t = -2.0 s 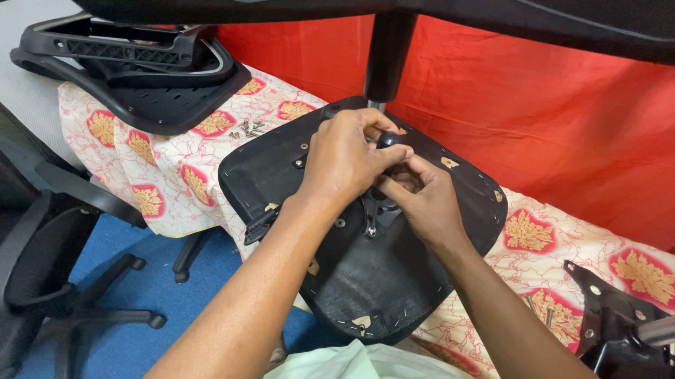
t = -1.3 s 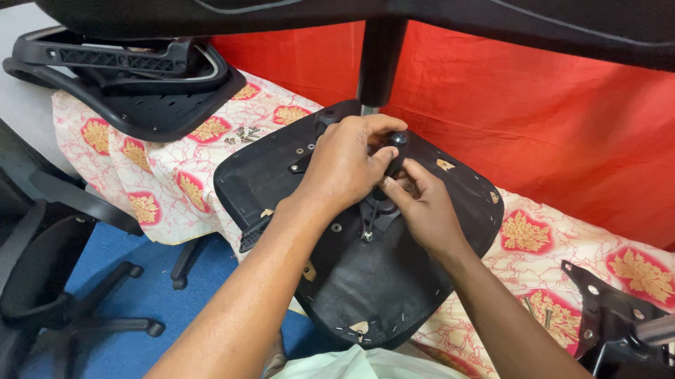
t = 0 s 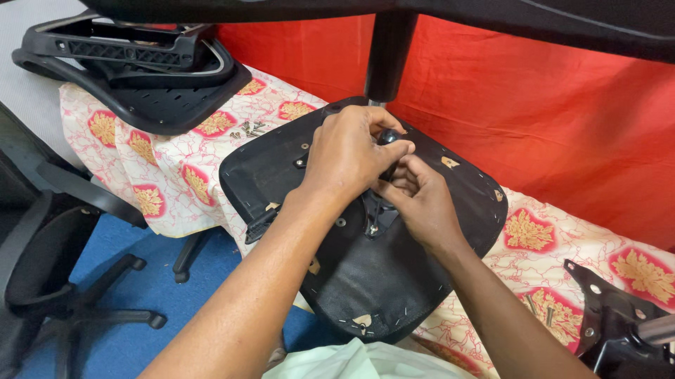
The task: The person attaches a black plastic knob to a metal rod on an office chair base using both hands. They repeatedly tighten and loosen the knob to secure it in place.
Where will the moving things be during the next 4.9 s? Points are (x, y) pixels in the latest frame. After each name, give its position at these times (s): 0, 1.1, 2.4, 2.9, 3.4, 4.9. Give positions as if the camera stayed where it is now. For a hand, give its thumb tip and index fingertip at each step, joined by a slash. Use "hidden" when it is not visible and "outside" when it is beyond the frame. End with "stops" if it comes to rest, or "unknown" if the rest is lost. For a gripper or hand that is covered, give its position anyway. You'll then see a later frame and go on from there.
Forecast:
black-handled screwdriver: (385, 165) (385, 169) (411, 167) (429, 167) (444, 180) (384, 180)
left hand: (402, 150)/(394, 138) (399, 152)/(402, 132) (361, 232)/(361, 226) (369, 232)/(374, 220) (366, 232)/(380, 213) (367, 232)/(377, 203)
right hand: (373, 182)/(379, 167) (380, 182)/(385, 167) (405, 178)/(409, 158) (422, 176)/(429, 159) (436, 190)/(444, 169) (381, 193)/(380, 166)

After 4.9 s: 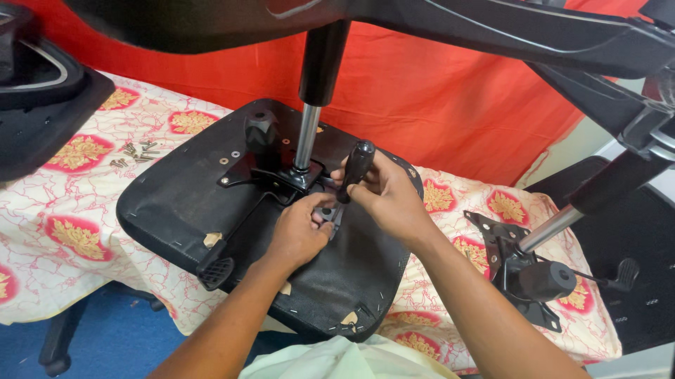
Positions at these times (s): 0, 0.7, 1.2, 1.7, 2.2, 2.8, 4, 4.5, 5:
black-handled screwdriver: (352, 177) (351, 170) (349, 161) (355, 164) (375, 165) (394, 134) (384, 128) (381, 124) (379, 124)
left hand: (333, 229)/(334, 200) (354, 189)/(359, 166) (352, 180)/(350, 173) (361, 186)/(354, 170) (346, 197)/(344, 168) (386, 154)/(388, 137) (384, 144)/(376, 136) (384, 139)/(371, 136) (375, 141)/(366, 135)
right hand: (352, 189)/(345, 165) (345, 168)/(330, 142) (354, 157)/(350, 130) (358, 148)/(354, 128) (391, 142)/(391, 119) (408, 119)/(410, 100) (387, 111)/(385, 95) (382, 116)/(383, 101) (387, 111)/(385, 96)

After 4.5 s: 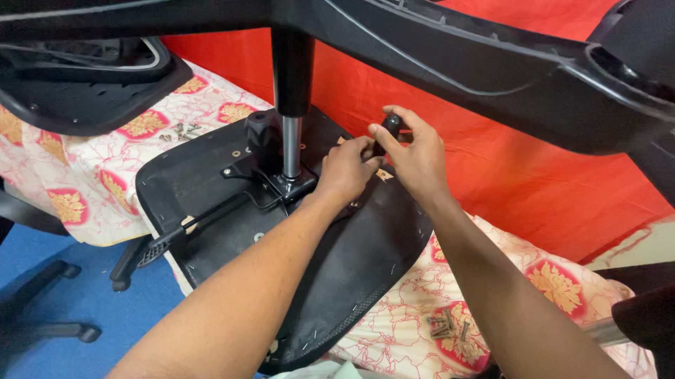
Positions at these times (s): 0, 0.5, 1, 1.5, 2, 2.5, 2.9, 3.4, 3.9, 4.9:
black-handled screwdriver: (382, 143) (380, 143) (365, 141) (371, 140) (368, 143) (370, 145) (374, 145) (361, 146) (369, 145) (373, 142)
left hand: (383, 162)/(372, 154) (374, 161)/(369, 152) (377, 158)/(364, 149) (378, 160)/(367, 150) (379, 162)/(361, 153) (376, 165)/(357, 159) (381, 164)/(361, 153) (369, 164)/(357, 157) (373, 161)/(356, 153) (383, 156)/(369, 146)
right hand: (378, 135)/(388, 117) (385, 131)/(389, 112) (367, 117)/(364, 100) (362, 125)/(370, 111) (361, 122)/(368, 106) (368, 126)/(370, 110) (370, 121)/(369, 114) (357, 135)/(365, 113) (368, 120)/(369, 107) (380, 119)/(375, 104)

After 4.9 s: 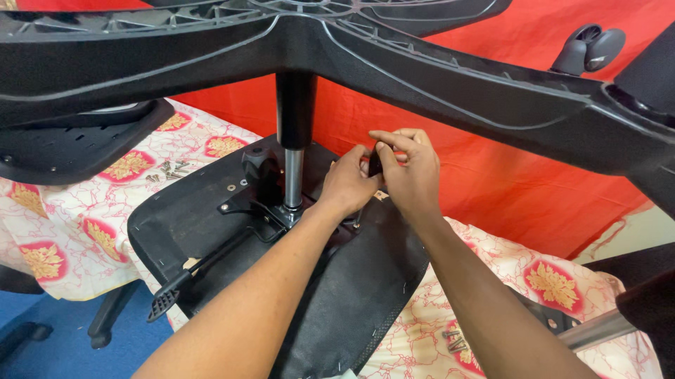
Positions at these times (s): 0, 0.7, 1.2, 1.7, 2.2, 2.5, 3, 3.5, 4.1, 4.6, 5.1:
black-handled screwdriver: (374, 166) (374, 165) (379, 166) (371, 162) (368, 167) (362, 169) (366, 170) (369, 174) (358, 187) (354, 185) (360, 179)
left hand: (384, 178)/(369, 169) (384, 172)/(374, 162) (391, 175)/(377, 160) (381, 168)/(377, 158) (383, 174)/(377, 166) (375, 180)/(355, 178) (374, 175)/(365, 171) (368, 188)/(357, 176) (357, 161)/(362, 150) (365, 164)/(349, 160) (370, 174)/(358, 158)
right hand: (382, 145)/(376, 132) (381, 147)/(374, 133) (388, 148)/(381, 139) (374, 140)/(369, 131) (372, 148)/(363, 142) (359, 150)/(363, 128) (361, 152)/(362, 137) (359, 160)/(361, 143) (352, 182)/(361, 156) (348, 204)/(361, 178) (358, 202)/(363, 185)

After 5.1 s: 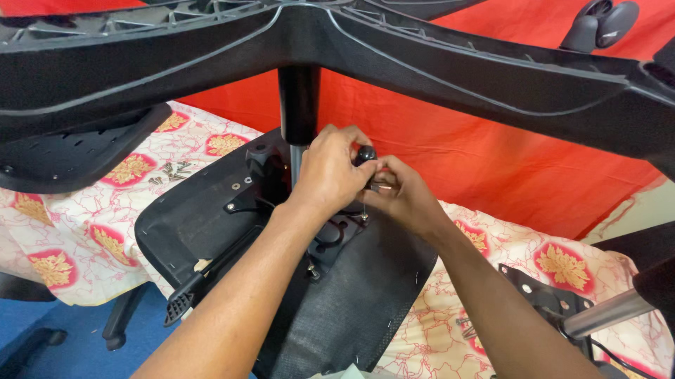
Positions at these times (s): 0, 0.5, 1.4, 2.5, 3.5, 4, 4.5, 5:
black-handled screwdriver: (365, 173) (373, 175) (388, 181) (376, 178) (375, 174) (372, 173) (370, 177) (369, 167)
left hand: (375, 167)/(362, 152) (386, 170)/(374, 156) (396, 186)/(408, 172) (394, 161)/(378, 152) (380, 146)/(380, 133) (378, 151)/(381, 124) (384, 157)/(371, 142) (379, 159)/(370, 142)
right hand: (364, 197)/(368, 179) (379, 171)/(374, 163) (369, 198)/(364, 179) (369, 186)/(373, 167) (376, 175)/(382, 139) (371, 171)/(378, 140) (361, 176)/(370, 141) (366, 178)/(373, 142)

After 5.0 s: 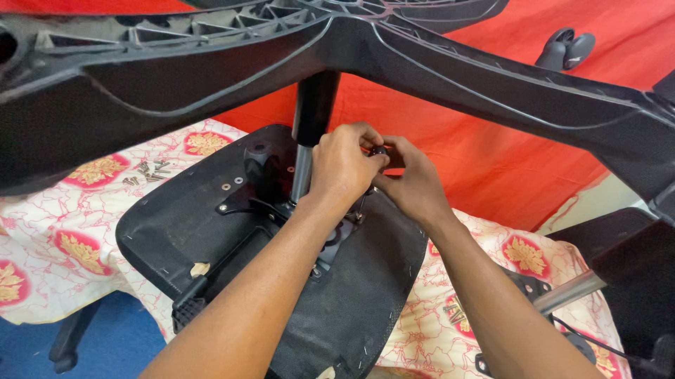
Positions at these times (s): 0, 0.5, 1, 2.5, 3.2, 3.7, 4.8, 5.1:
black-handled screwdriver: (373, 166) (382, 165) (389, 170) (383, 170) (386, 169) (389, 167) (383, 170) (379, 171)
left hand: (384, 159)/(375, 143) (391, 165)/(387, 147) (387, 154)/(384, 131) (386, 160)/(374, 134) (391, 159)/(375, 135) (392, 164)/(382, 144) (383, 174)/(367, 149) (384, 177)/(375, 160)
right hand: (371, 177)/(376, 144) (378, 173)/(386, 148) (387, 159)/(394, 124) (382, 145)/(391, 132) (399, 147)/(381, 132) (398, 139)/(394, 116) (392, 145)/(392, 125) (384, 153)/(392, 144)

